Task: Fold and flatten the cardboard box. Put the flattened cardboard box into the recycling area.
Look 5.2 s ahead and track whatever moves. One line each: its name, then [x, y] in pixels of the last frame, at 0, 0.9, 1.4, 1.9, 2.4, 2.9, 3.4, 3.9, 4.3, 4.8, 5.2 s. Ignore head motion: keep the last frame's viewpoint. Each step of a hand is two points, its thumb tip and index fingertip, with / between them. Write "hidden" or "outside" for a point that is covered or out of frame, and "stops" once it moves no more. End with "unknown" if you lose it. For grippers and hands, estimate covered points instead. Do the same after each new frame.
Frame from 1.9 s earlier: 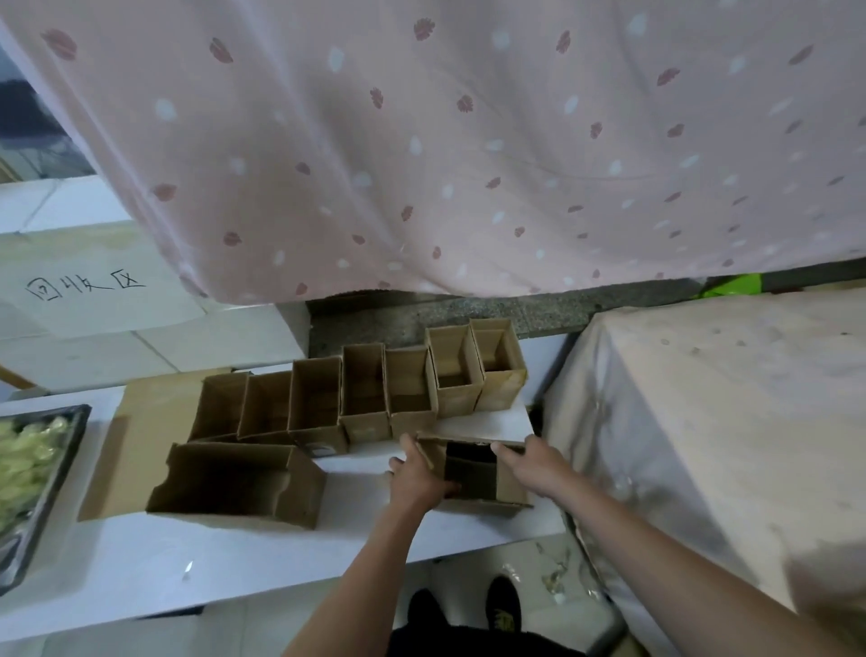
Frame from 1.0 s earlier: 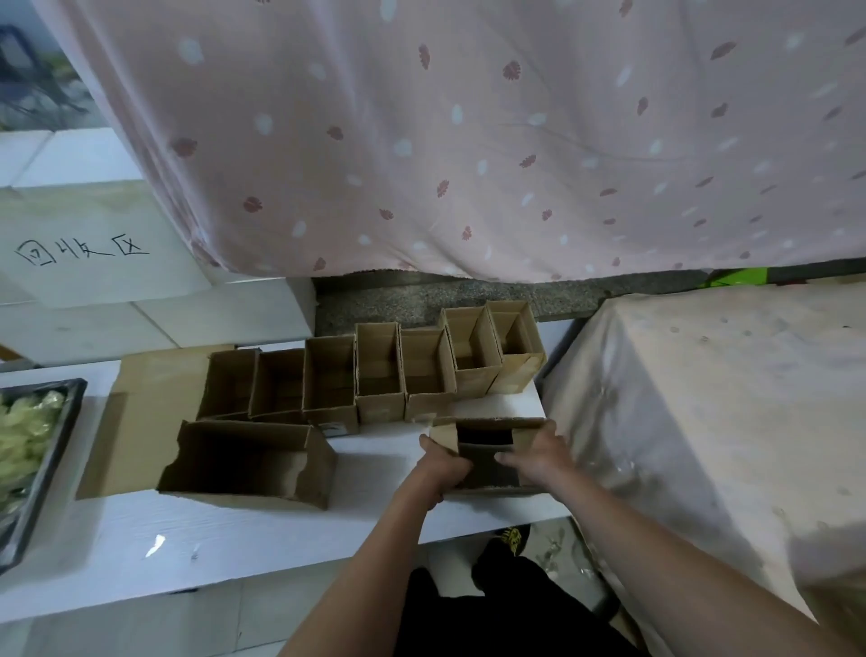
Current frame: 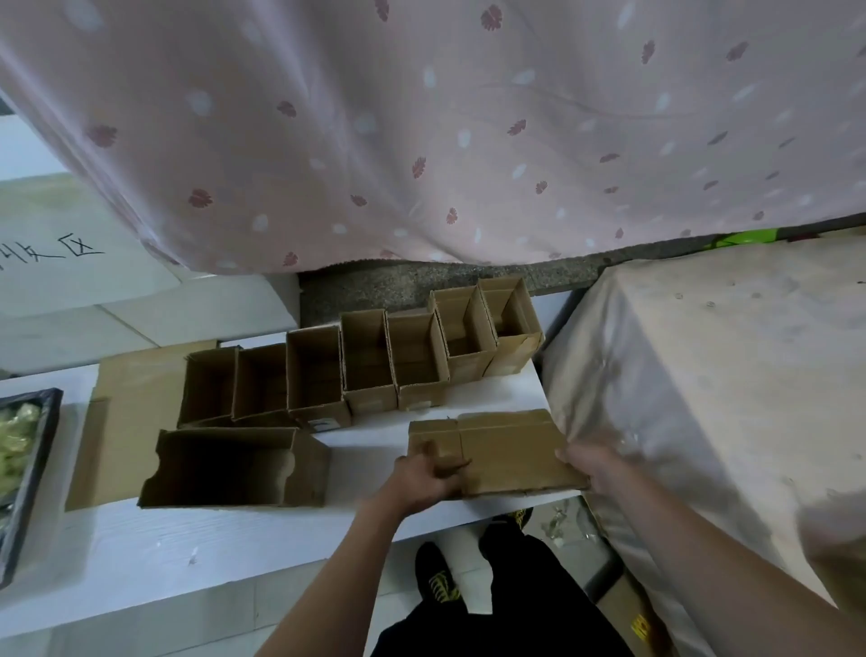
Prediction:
small brown cardboard box: [495, 455] [484, 452] [482, 453] [483, 454] [511, 457] [491, 440] [449, 479] [255, 604] outside outside outside
left hand: [468, 473]/[467, 462] [470, 456]/[456, 420] [475, 453]/[459, 420] [464, 461]/[418, 432] [463, 451]/[436, 435] [440, 413]/[438, 395] [404, 533]/[309, 563] outside outside outside outside
right hand: [554, 457]/[568, 454] [489, 452]/[497, 418] [486, 448]/[497, 412] [513, 446]/[545, 418] [548, 421]/[575, 417] [496, 398]/[492, 384] [468, 423]/[471, 430] [300, 543]/[301, 525] [46, 644]/[87, 598] outside/[2, 554] outside/[42, 454]

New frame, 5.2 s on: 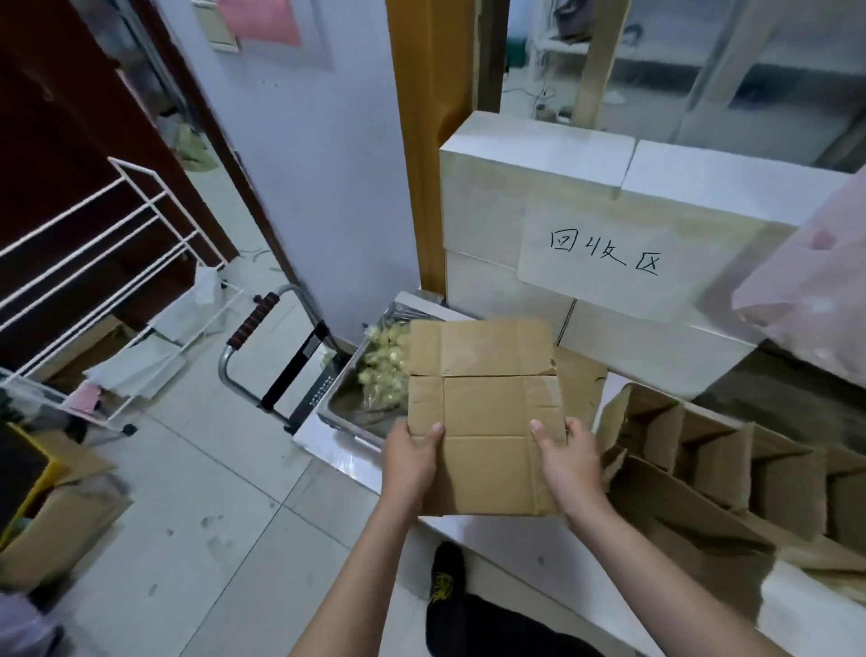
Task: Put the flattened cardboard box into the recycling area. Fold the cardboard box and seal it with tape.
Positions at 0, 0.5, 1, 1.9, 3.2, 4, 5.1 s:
small brown cardboard box: [484, 416] [554, 393] [544, 395] [533, 395] stops
left hand: [436, 420]/[427, 418] [512, 402]/[498, 395] [514, 408]/[512, 382] [507, 405]/[518, 372] [535, 373]/[528, 354] [536, 444]/[525, 430] [656, 570]/[643, 544]
right hand: [534, 418]/[555, 416] [596, 396]/[602, 400] [583, 404]/[598, 415] [546, 418]/[577, 383] [557, 375]/[575, 365] [568, 464]/[598, 463] [723, 607]/[749, 607]

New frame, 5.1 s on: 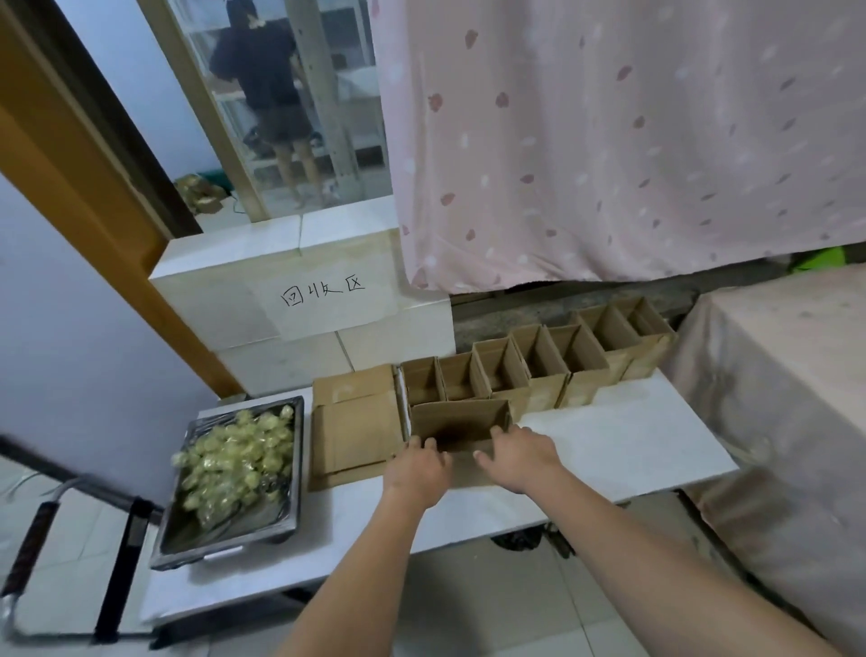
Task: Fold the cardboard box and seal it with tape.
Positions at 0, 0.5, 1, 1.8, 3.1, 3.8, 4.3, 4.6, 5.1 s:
notched brown cardboard box: [461, 438] [461, 440] [469, 444] [539, 437] [647, 404] stops
piece of clear yellowish tape: hidden hidden hidden hidden hidden hidden [674, 386] [678, 389] [715, 368]
left hand: [442, 456]/[436, 449] [424, 449]/[415, 453] [420, 435]/[412, 424] [493, 448]/[496, 447] [636, 370]/[630, 354] [685, 409]/[642, 370] [695, 402]/[643, 366] [703, 397]/[643, 367] [700, 395]/[647, 363]
right hand: [478, 445]/[498, 437] [492, 435]/[512, 437] [514, 433]/[519, 428] [600, 395]/[597, 400] [687, 422]/[663, 367] [666, 396]/[664, 384] [672, 388]/[679, 383] [672, 391]/[678, 388] [707, 359]/[716, 359]

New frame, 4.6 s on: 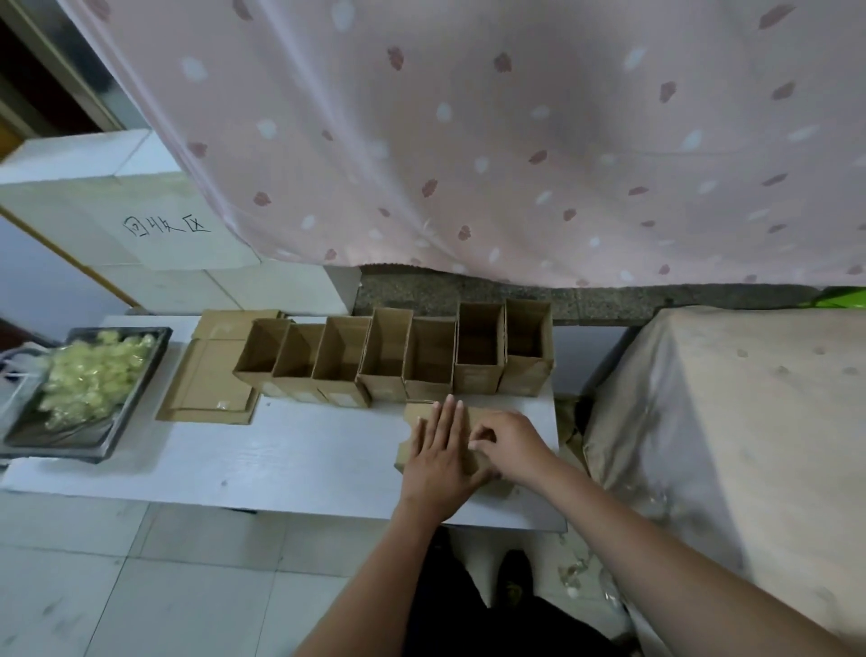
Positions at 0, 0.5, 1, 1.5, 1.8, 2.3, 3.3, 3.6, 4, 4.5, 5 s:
notched brown cardboard box: [456, 443] [458, 444] [456, 446] [454, 443] [455, 443] [454, 441] [497, 421] [495, 437] [490, 438] stops
piece of clear yellowish tape: [472, 443] [526, 432] [513, 445] [516, 447] [518, 450] [539, 453] [515, 406] [521, 419] [512, 422] [509, 435] [522, 440]
left hand: [495, 462]/[458, 402] [499, 457]/[465, 399] [497, 458]/[486, 408] [497, 457]/[487, 406] [502, 461]/[487, 406] [504, 462]/[487, 404] [484, 458]/[483, 381] [461, 474]/[458, 399] [476, 464]/[468, 399] [491, 450]/[476, 402] [488, 450]/[475, 401]
right hand: [468, 442]/[469, 443] [527, 418]/[530, 423] [508, 445]/[510, 437] [527, 432]/[506, 436] [527, 450]/[521, 449] [549, 455]/[541, 452] [510, 413]/[503, 405] [517, 420]/[525, 418] [500, 425]/[502, 411] [502, 446]/[513, 431] [511, 444]/[512, 435]

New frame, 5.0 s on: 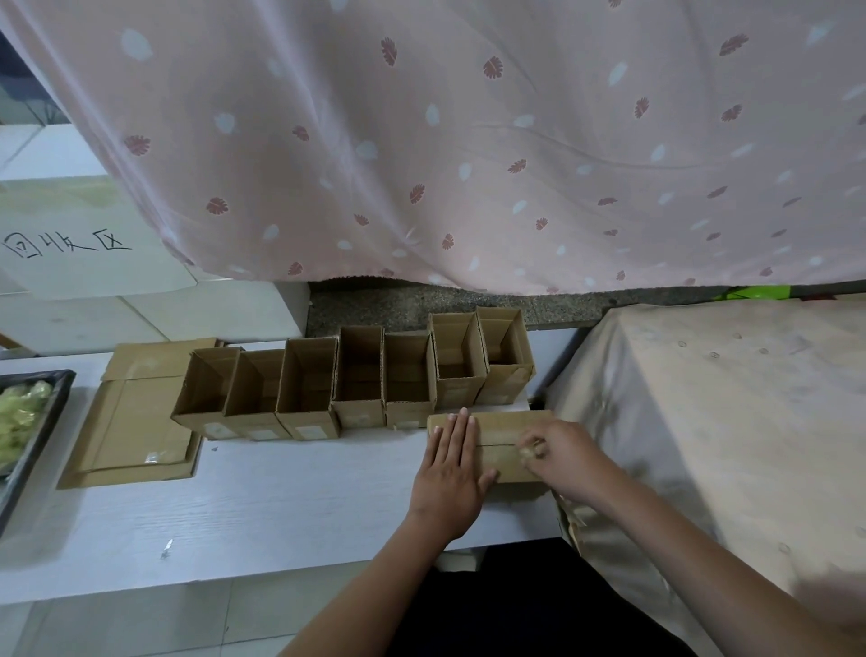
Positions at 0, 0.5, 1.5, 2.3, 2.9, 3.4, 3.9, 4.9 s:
notched brown cardboard box: [489, 452] [492, 452] [495, 452] [487, 450] [513, 449] [491, 444] [483, 442] [484, 436]
piece of clear yellowish tape: [529, 451] [525, 444] [563, 448] [566, 439] [513, 443] [523, 436] [534, 442] [503, 468]
left hand: [493, 467]/[470, 416] [494, 466]/[470, 416] [494, 467]/[469, 416] [487, 465]/[461, 414] [518, 491]/[499, 393] [467, 484]/[444, 405] [503, 467]/[474, 405] [449, 475]/[407, 439]
right hand: [518, 458]/[517, 448] [531, 468]/[536, 449] [557, 455]/[580, 442] [568, 441]/[565, 431] [501, 459]/[523, 440] [505, 454]/[514, 427] [524, 448]/[537, 437] [501, 481]/[486, 445]

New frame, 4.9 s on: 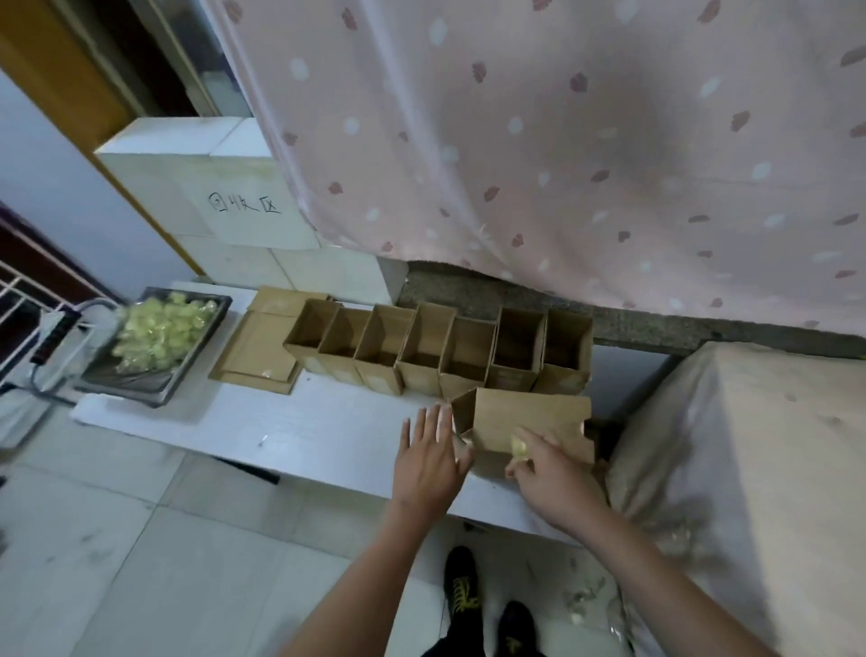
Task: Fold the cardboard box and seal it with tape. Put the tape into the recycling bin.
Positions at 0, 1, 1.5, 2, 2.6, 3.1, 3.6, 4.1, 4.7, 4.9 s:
piece of clear yellowish tape: [520, 448] [209, 380] [124, 358] [109, 312] hidden hidden hidden hidden hidden hidden
left hand: [470, 440]/[444, 402] [174, 420]/[156, 403] [77, 410]/[65, 397] [60, 351]/[53, 347] [71, 340]/[66, 337] [61, 331]/[57, 325] [88, 337]/[98, 327] [147, 376]/[164, 360] [330, 442]/[340, 416] [373, 454]/[382, 420]
right hand: [513, 458]/[510, 425] [198, 382]/[209, 376] [118, 359]/[129, 350] [99, 314]/[112, 307] [124, 306]/[133, 309] [101, 296]/[126, 285] [102, 335]/[138, 324] [161, 372]/[195, 370] [360, 458]/[394, 453] [405, 471]/[434, 462]

